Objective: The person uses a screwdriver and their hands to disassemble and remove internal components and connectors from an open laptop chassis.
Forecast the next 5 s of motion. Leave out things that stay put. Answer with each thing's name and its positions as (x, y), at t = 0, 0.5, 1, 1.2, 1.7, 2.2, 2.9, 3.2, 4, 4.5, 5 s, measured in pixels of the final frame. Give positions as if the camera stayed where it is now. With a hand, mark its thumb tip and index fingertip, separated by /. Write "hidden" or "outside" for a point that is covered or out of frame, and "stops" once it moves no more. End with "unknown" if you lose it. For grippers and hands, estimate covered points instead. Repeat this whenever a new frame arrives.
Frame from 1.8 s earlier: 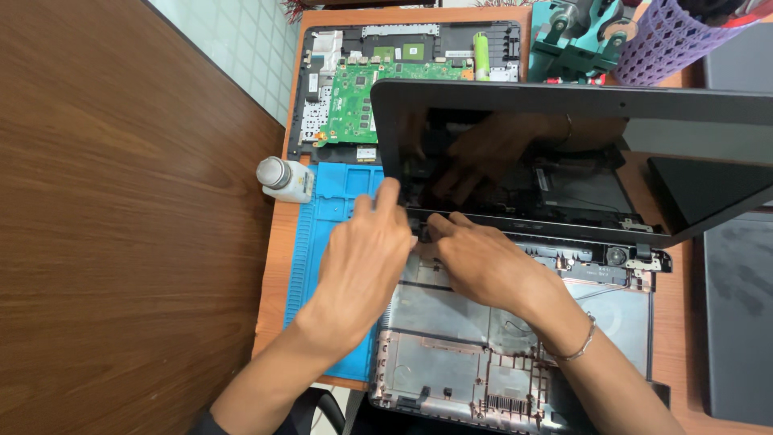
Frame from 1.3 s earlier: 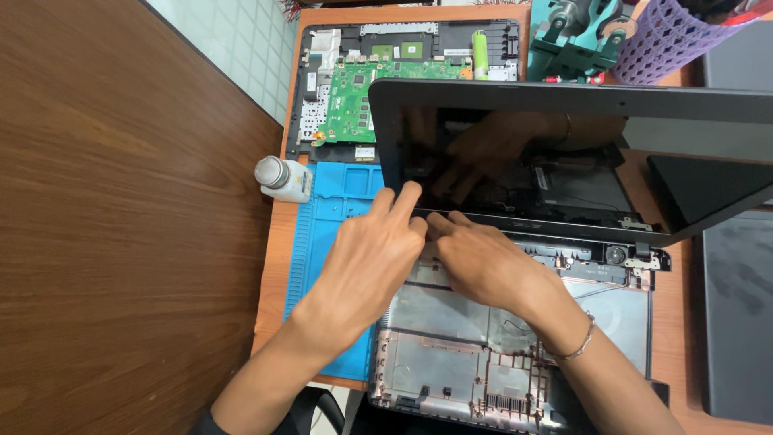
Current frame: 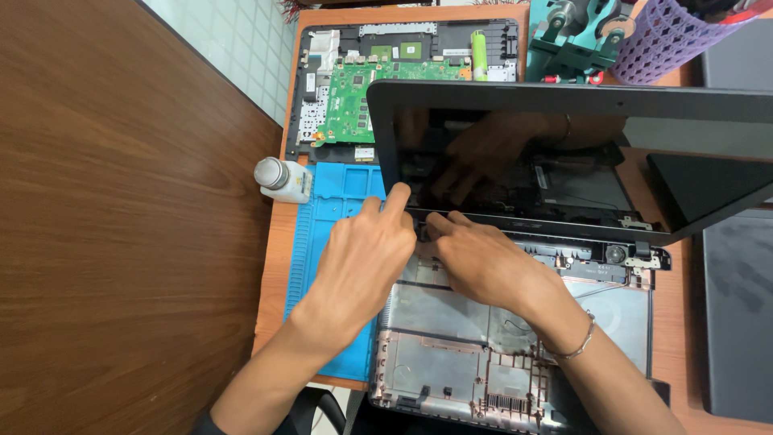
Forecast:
left hand: (375, 245)/(384, 240) (379, 242)/(381, 240) (380, 244)/(388, 237) (376, 240)/(376, 240) (377, 247)/(390, 231) (385, 240)/(393, 231) (387, 239)/(397, 228) (379, 246)/(379, 244) (381, 243)/(386, 238) (384, 245)/(396, 233) (389, 248)/(391, 245)
right hand: (464, 268)/(451, 256) (462, 268)/(439, 249) (463, 266)/(449, 250) (461, 268)/(435, 252) (465, 263)/(450, 251) (465, 269)/(451, 255) (466, 266)/(458, 256) (467, 267)/(435, 251) (469, 267)/(457, 256) (465, 265)/(451, 250) (465, 266)/(448, 258)

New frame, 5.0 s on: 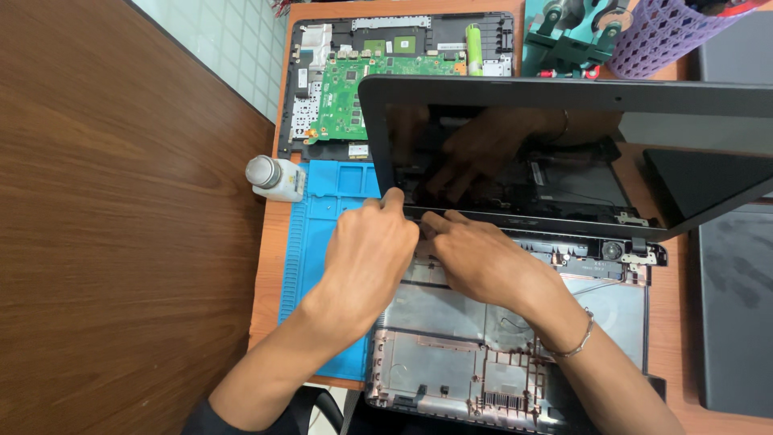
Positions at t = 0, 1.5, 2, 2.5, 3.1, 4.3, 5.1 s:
lime green precision screwdriver: hidden (338, 276) (338, 281) (343, 284) (344, 282) (301, 231) (324, 212)
left hand: (383, 248)/(385, 244) (344, 274)/(337, 276) (344, 281)/(338, 283) (350, 285)/(340, 285) (350, 284)/(339, 284) (292, 229)/(286, 231) (310, 208)/(310, 209)
right hand: (460, 265)/(443, 257) (460, 260)/(414, 236) (454, 257)/(420, 239) (447, 266)/(434, 249) (450, 263)/(429, 241) (435, 265)/(415, 241) (435, 264)/(411, 236)

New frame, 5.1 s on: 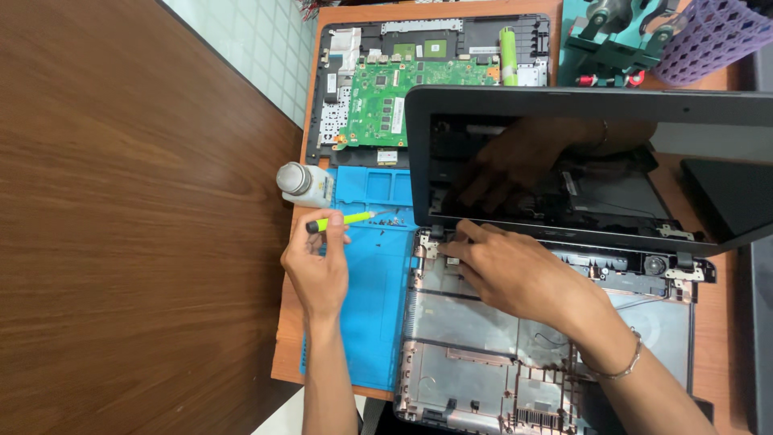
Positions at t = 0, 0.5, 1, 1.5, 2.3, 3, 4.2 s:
lime green precision screwdriver: (351, 219) (353, 235) (358, 244) (362, 252) (387, 281) (472, 300) (513, 294)
left hand: (338, 215)/(338, 216) (322, 227)/(334, 230) (328, 232)/(341, 239) (337, 240)/(345, 244) (369, 283)/(366, 280) (451, 306)/(449, 301) (493, 293)/(489, 287)
right hand: (465, 275)/(440, 245) (440, 258)/(434, 231) (423, 257)/(423, 246) (427, 264)/(432, 254) (478, 278)/(469, 249) (639, 222)/(640, 198) (725, 233)/(759, 207)

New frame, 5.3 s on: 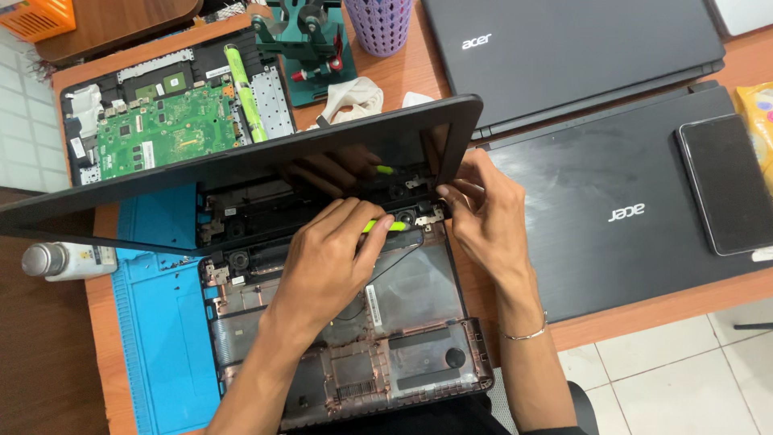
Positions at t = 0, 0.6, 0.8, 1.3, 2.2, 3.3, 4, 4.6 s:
lime green precision screwdriver: (383, 226) (393, 229) (397, 229) (406, 228) hidden hidden hidden hidden
left hand: (390, 223)/(379, 221) (399, 225)/(385, 228) (402, 225)/(388, 228) (407, 224)/(393, 227) (402, 240)/(419, 222) (410, 243)/(435, 216) (400, 232)/(410, 215) (418, 236)/(429, 219)

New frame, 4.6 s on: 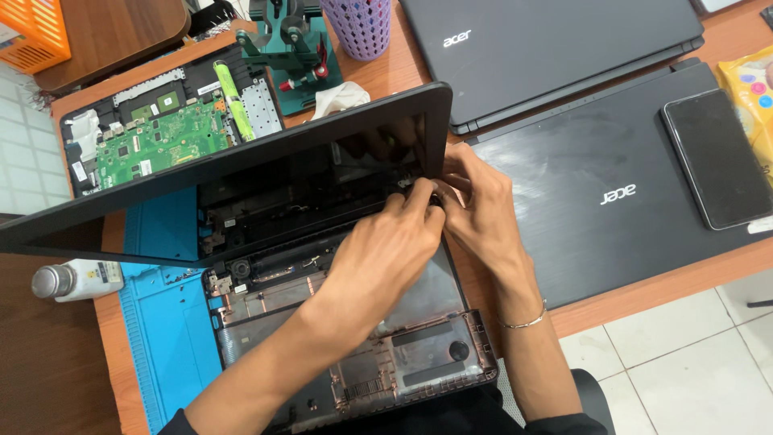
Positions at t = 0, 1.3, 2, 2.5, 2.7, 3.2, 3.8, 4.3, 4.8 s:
left hand: (405, 235)/(414, 218) (404, 240)/(423, 214) (400, 239)/(419, 219) (419, 214)/(407, 211) (407, 236)/(420, 218) (399, 226)/(403, 209) (416, 235)/(420, 222) (403, 233)/(408, 214) (423, 218)/(405, 214)

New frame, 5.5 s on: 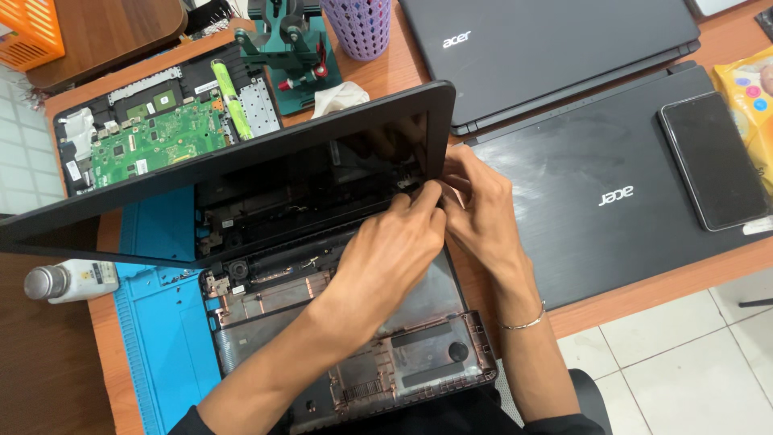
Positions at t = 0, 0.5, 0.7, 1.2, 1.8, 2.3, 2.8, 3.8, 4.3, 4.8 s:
lime green precision screwdriver: hidden hidden hidden hidden (361, 253) (349, 268) (295, 290) (185, 371) (186, 370) (133, 369)
left hand: (408, 236)/(415, 224) (401, 230)/(409, 204) (408, 233)/(413, 216) (396, 238)/(403, 222) (360, 262)/(346, 258) (343, 276)/(335, 268) (290, 296)/(288, 288) (189, 379)/(182, 384) (191, 375)/(183, 380) (127, 380)/(124, 374)
right hand: (443, 183)/(433, 153) (442, 183)/(433, 153) (440, 183)/(434, 156) (436, 182)/(432, 152) (436, 185)/(436, 155) (443, 184)/(434, 150) (417, 258)/(420, 229) (356, 320)/(361, 288) (350, 319)/(353, 286) (295, 330)/(292, 301)

